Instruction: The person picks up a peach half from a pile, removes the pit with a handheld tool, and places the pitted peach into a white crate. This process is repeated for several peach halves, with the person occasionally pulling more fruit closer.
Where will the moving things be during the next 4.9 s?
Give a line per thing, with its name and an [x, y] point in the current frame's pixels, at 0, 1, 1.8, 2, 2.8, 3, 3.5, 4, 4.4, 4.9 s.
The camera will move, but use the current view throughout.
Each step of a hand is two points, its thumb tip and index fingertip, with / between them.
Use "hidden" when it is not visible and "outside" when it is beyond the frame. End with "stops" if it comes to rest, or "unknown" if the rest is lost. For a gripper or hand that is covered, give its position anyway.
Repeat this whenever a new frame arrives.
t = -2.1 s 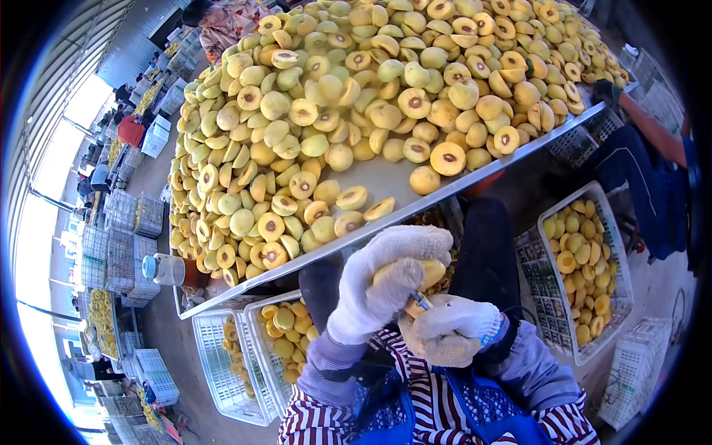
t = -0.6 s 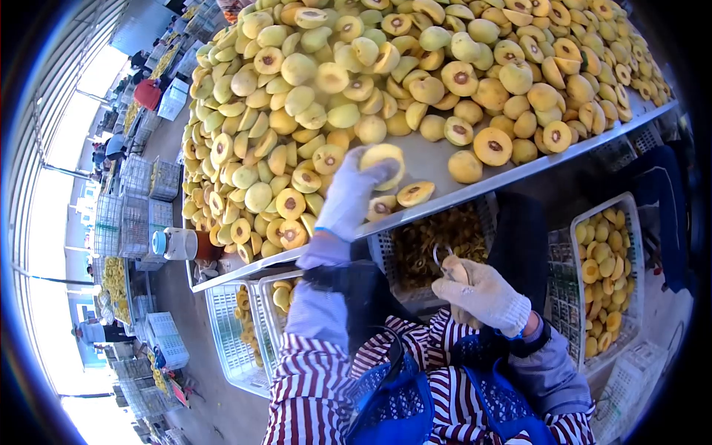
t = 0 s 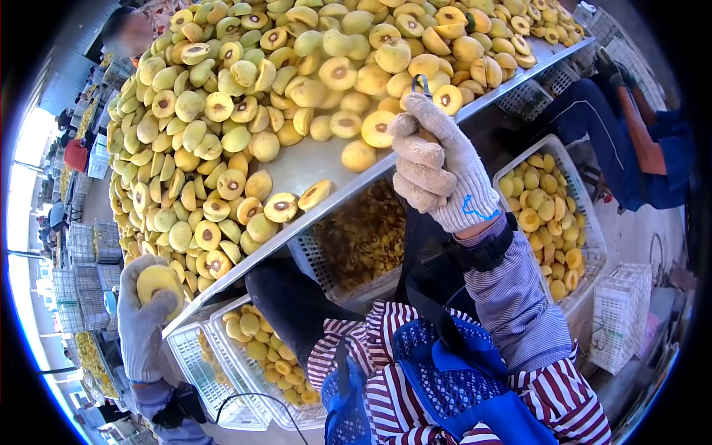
pitting tool with metal loop and wooden handle: [421, 100] [397, 212] [332, 290] [331, 290] [344, 286] [339, 284] [332, 290] [339, 270] [328, 272] [323, 271]
pale yellow peach half: [159, 289] [266, 255] [280, 283] [280, 289] [278, 274] [287, 279] [292, 276] [278, 268] [268, 261] [259, 274]
left hand: [169, 294]/[154, 261] [259, 242]/[275, 208] [244, 264]/[285, 239] [250, 272]/[290, 243] [276, 271]/[285, 234] [267, 269]/[288, 234] [273, 274]/[283, 236] [316, 265]/[301, 228] [242, 246]/[277, 200] [247, 286]/[260, 221]
right hand: [426, 103]/[396, 124] [396, 236]/[373, 257] [316, 315]/[328, 295] [317, 317]/[333, 295] [324, 308]/[336, 289] [322, 308]/[336, 288] [309, 316]/[314, 315] [319, 291]/[339, 308] [304, 295]/[323, 309] [306, 297]/[310, 293]

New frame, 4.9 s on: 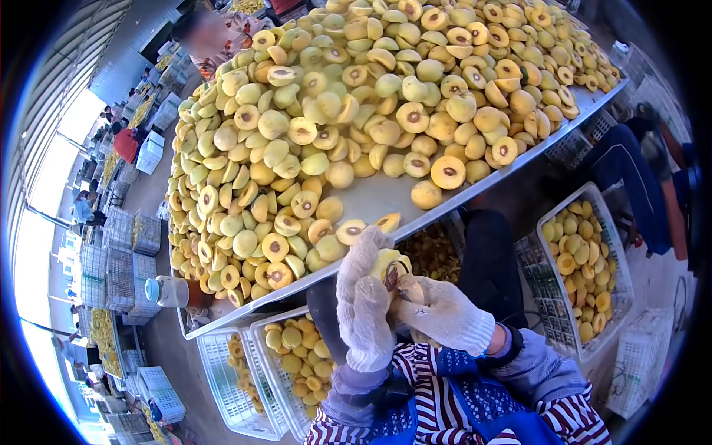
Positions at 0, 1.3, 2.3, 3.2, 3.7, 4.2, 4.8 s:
pitting tool with metal loop and wooden handle: [407, 286] [430, 308] [410, 289] [409, 279] [424, 294] [424, 313] [412, 288]
pale yellow peach half: [389, 273] [435, 282] hidden hidden hidden hidden hidden
yellow peach half with dark pit: [352, 231] [352, 231] [349, 229] [391, 263] [413, 268] [410, 277] hidden
orange-yellow peach half: [320, 230] [320, 230] [320, 230] [320, 230] [320, 230] [320, 230] [349, 200]
left hand: [365, 285]/[367, 237] [431, 279]/[447, 255] [357, 232]/[341, 217] [365, 248]/[378, 229] [396, 254]/[399, 238] [390, 245]/[422, 246] [348, 208]/[331, 198]
right hand: [393, 305]/[391, 304] [433, 319]/[441, 347] [400, 305]/[400, 307] [397, 299]/[404, 281] [408, 315]/[414, 325] [422, 336]/[425, 352] [405, 308]/[410, 311]

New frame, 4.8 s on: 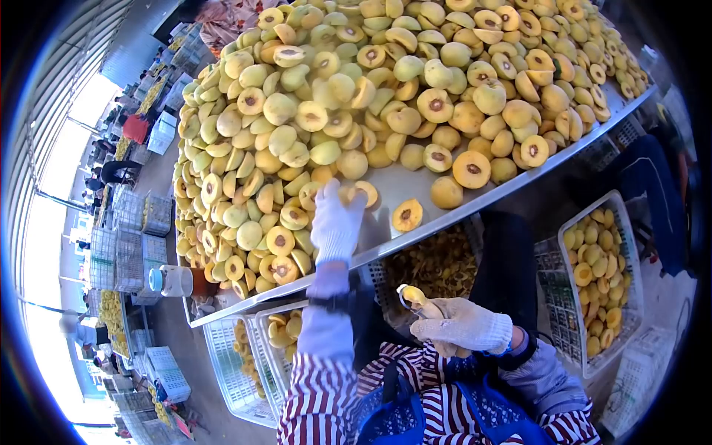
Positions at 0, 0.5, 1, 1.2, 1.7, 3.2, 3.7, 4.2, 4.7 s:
pitting tool with metal loop and wooden handle: [424, 307] [427, 291] [435, 297] [435, 302] [442, 317] [452, 274] [445, 285] [460, 255] [448, 265]
orange-yellow peach half: [362, 195] [406, 253] [415, 277] [423, 283] [443, 288] hidden hidden hidden hidden
golden peach half: [407, 215] [407, 215] [407, 215] [407, 215] [407, 215] [412, 213] [438, 257] [418, 278] [409, 297]
left hand: [360, 205]/[341, 192] [405, 257]/[397, 229] [377, 259]/[406, 238] [393, 269]/[409, 242] [426, 270]/[440, 258] [412, 199]/[410, 183] [416, 240]/[426, 223] [419, 290]/[405, 249] [419, 315]/[412, 273]
right hand: [413, 330]/[419, 331] [423, 307]/[439, 300] [419, 317]/[420, 298] [420, 322]/[420, 307] [430, 342]/[441, 359] [436, 294]/[435, 286] [428, 302]/[428, 305] [442, 281]/[453, 286] [433, 284]/[435, 273]

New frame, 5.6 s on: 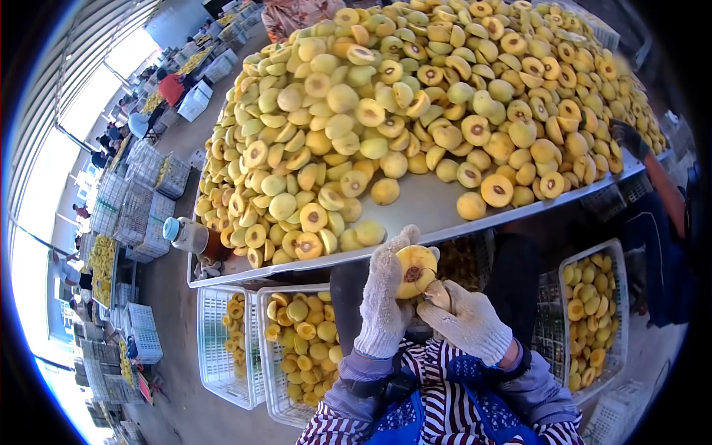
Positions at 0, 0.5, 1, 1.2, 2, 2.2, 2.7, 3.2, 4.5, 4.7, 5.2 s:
pitting tool with metal loop and wooden handle: [436, 294] [439, 303] [446, 313] [451, 310] [442, 290] [453, 288] [466, 278] [452, 277] [456, 289] [451, 293] [468, 298]
golden peach half: [413, 271] [440, 274] [448, 280] [456, 278] hidden hidden hidden hidden hidden hidden hidden
orange-yellow peach half: [385, 191] [385, 191] [385, 191] [385, 191] [385, 191] [385, 191] [395, 197] [448, 258] [440, 269] [447, 273] [463, 271]
left hand: [385, 258]/[407, 237] [423, 260]/[432, 245] [447, 270]/[462, 253] [449, 271]/[454, 255] [329, 260]/[325, 247] [402, 215]/[394, 196] [407, 206]/[396, 187] [462, 268]/[452, 225] [413, 243]/[436, 236] [431, 250]/[442, 237] [469, 253]/[461, 237]
right hand: [421, 311]/[430, 301] [421, 320]/[421, 327] [440, 335]/[447, 354] [436, 331]/[443, 351] [444, 317]/[447, 334] [445, 301]/[448, 324] [461, 292]/[457, 314] [444, 289]/[445, 287] [439, 306]/[450, 295] [434, 311]/[442, 300] [451, 313]/[457, 329]

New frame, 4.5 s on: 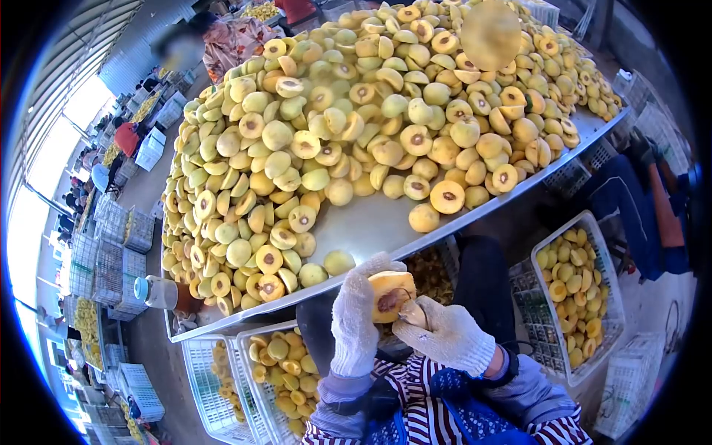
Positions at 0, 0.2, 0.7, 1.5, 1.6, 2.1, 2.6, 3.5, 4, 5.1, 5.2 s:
pitting tool with metal loop and wooden handle: [412, 313] [407, 317] [425, 320] [426, 339] [432, 336] [403, 327] [389, 316] [403, 303] [431, 297] [459, 256] [445, 274]
orange-yellow peach half: [390, 296] [397, 300] [417, 295] [412, 295] [371, 294] hidden hidden hidden hidden hidden hidden
left hand: [350, 282]/[381, 264] [367, 286]/[385, 265] [408, 282]/[403, 262] [374, 266]/[409, 262] [336, 273]/[363, 264] [289, 257]/[274, 244] [355, 240]/[345, 227] [384, 214]/[376, 199] [390, 234]/[377, 212] [411, 279]/[406, 251] [395, 277]/[395, 247]
right hand: [396, 334]/[409, 318] [392, 339]/[401, 325] [408, 340]/[419, 352] [423, 374]/[429, 381] [426, 369]/[433, 377] [401, 354]/[412, 360] [385, 336]/[396, 347] [396, 321]/[408, 335] [422, 313]/[422, 329] [438, 277]/[439, 267] [426, 294]/[429, 286]

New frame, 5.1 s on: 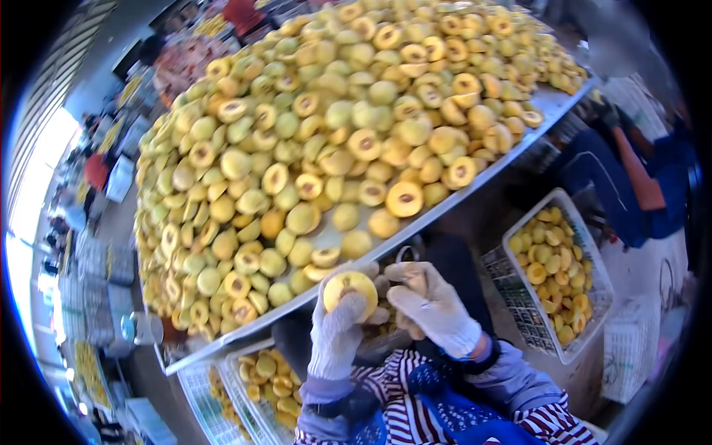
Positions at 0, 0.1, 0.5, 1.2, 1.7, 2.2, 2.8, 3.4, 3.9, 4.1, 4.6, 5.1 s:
pitting tool with metal loop and wooden handle: [409, 270] [397, 290] [387, 307] [361, 334] [358, 342] [368, 340] [372, 354] [368, 338] [356, 326] [351, 310] [354, 284] [342, 318]
greenish-yellow peach half: [349, 295] [342, 298] [356, 319] [328, 323] [338, 333] [338, 322] [371, 334] hidden hidden hidden hidden hidden
yellow peach half: hidden hidden [282, 245] [282, 245] [282, 245] [282, 245] [282, 245] [282, 245] [280, 233] [284, 249] [329, 290] [306, 305]
left hand: [360, 301]/[355, 270] [343, 302]/[343, 267] [336, 301]/[351, 281] [289, 304]/[324, 289] [305, 317]/[329, 299] [333, 320]/[338, 294] [364, 323]/[376, 304] [249, 329]/[247, 323] [295, 236]/[278, 226] [279, 237]/[283, 228] [322, 287]/[331, 271] [272, 288]/[304, 270]
right hand: [388, 295]/[391, 283] [379, 312]/[384, 302] [364, 325]/[375, 296] [349, 353]/[361, 336] [344, 364]/[353, 353] [347, 355]/[354, 354] [370, 371]/[379, 390] [362, 366]/[377, 374] [344, 346]/[353, 345] [336, 328]/[343, 326] [339, 298]/[350, 272] [328, 342]/[344, 323]

